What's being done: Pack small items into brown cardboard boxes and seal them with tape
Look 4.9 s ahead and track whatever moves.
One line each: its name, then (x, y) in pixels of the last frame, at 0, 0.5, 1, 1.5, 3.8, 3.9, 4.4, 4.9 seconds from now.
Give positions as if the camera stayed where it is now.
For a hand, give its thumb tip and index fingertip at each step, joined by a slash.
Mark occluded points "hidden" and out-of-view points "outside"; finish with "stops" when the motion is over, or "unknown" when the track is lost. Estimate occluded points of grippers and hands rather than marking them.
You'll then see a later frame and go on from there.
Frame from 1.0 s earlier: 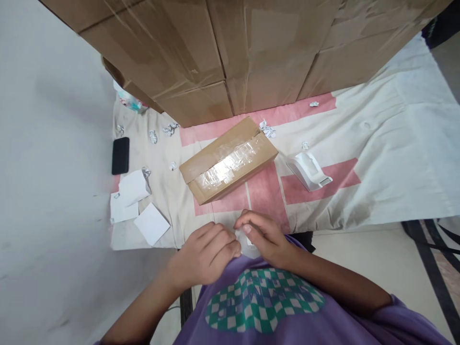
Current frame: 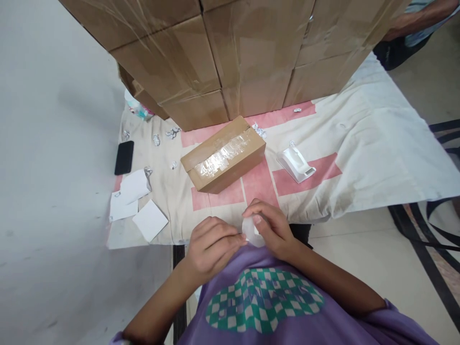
clear tape roll: (253, 231) (261, 231) (275, 221) (276, 231) (309, 183) (317, 175) (312, 153) (297, 152)
left hand: (240, 241)/(246, 239) (247, 245)/(250, 250) (265, 262)/(273, 267) (256, 250)/(262, 247) (270, 221)/(276, 218) (282, 220)/(291, 215) (320, 217)/(309, 187) (330, 211)/(305, 179)
right hand: (255, 216)/(245, 219) (266, 218)/(254, 218) (283, 205)/(272, 205) (278, 227)/(271, 209) (304, 189)/(309, 169) (312, 179)/(317, 161) (310, 156)/(316, 140) (298, 156)/(293, 142)

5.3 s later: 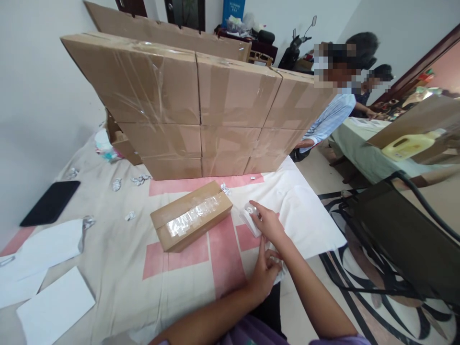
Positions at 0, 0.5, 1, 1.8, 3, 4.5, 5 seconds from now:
left hand: (283, 264)/(263, 236) (286, 266)/(265, 235) (292, 275)/(266, 234) (286, 282)/(266, 241) (256, 228)/(259, 226) (250, 210)/(251, 212) (250, 220)/(256, 198)
right hand: (253, 214)/(250, 203) (253, 214)/(249, 201) (254, 214)/(248, 201) (264, 223)/(261, 209) (274, 239)/(265, 223) (265, 233)/(266, 237) (267, 233)/(266, 238)

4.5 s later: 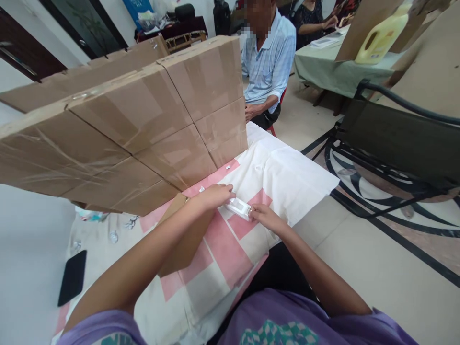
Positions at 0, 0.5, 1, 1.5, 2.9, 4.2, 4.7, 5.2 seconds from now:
left hand: (228, 201)/(231, 202) (232, 209)/(229, 187) (252, 216)/(228, 194) (251, 219)/(227, 196) (237, 204)/(232, 190) (252, 214)/(230, 197) stops

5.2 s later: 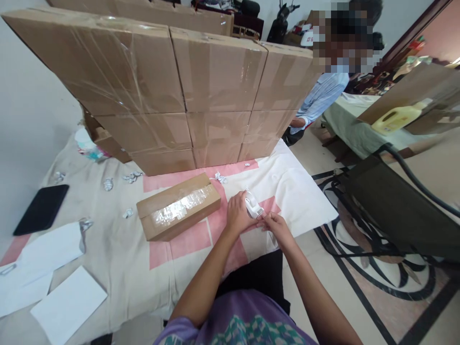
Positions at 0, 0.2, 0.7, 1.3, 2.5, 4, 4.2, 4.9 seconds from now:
small taped cardboard box: (178, 208) (178, 208) (178, 208) (178, 208) (178, 208) (169, 232) (174, 230) (174, 211)
crumpled strip of white labels: (221, 178) (221, 178) (221, 178) (221, 178) (221, 178) (221, 178) (220, 176) (202, 197)
left hand: (263, 216)/(246, 191) (263, 217)/(246, 191) (261, 214)/(247, 191) (254, 213)/(243, 189) (147, 212)/(153, 220) (140, 232)/(139, 218) (144, 229)/(143, 217) (200, 211)/(193, 206)
right hand: (262, 214)/(265, 222) (263, 215)/(271, 225) (260, 215)/(268, 223) (267, 218)/(267, 223) (216, 215)/(212, 198) (214, 193)/(208, 186) (218, 181)/(216, 173) (205, 200)/(208, 194)

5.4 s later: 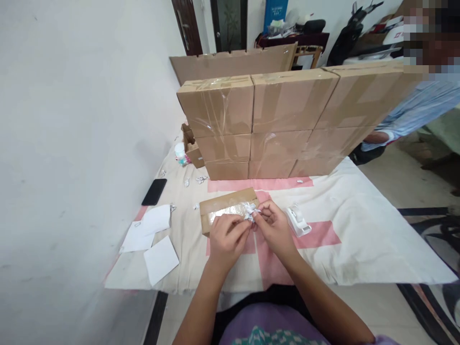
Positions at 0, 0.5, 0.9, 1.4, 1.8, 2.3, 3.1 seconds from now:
crumpled strip of white labels: (251, 212) (252, 205) (270, 191) (268, 181) stops
small white label: hidden (246, 233) (233, 235) (238, 231) (249, 231) (259, 240) (256, 199)
left hand: (245, 225)/(250, 225) (238, 235)/(243, 238) (228, 233)/(222, 226) (234, 234)/(236, 226) (245, 236)/(247, 232) (252, 244)/(260, 244) (254, 198)/(252, 200)
right hand: (251, 212)/(258, 215) (253, 206)/(261, 209) (271, 186)/(270, 184) (277, 190)/(272, 186) (251, 236)/(248, 235) (269, 225)/(270, 232) (285, 200)/(283, 203)

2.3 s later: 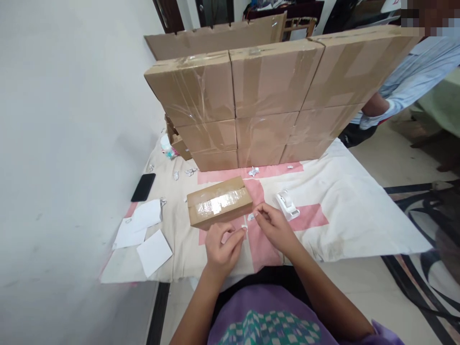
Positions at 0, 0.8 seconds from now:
small white label: (244, 227) (240, 187)
left hand: (237, 232)/(245, 231) (238, 186)/(237, 189)
right hand: (254, 212)/(256, 219) (274, 186)/(271, 190)

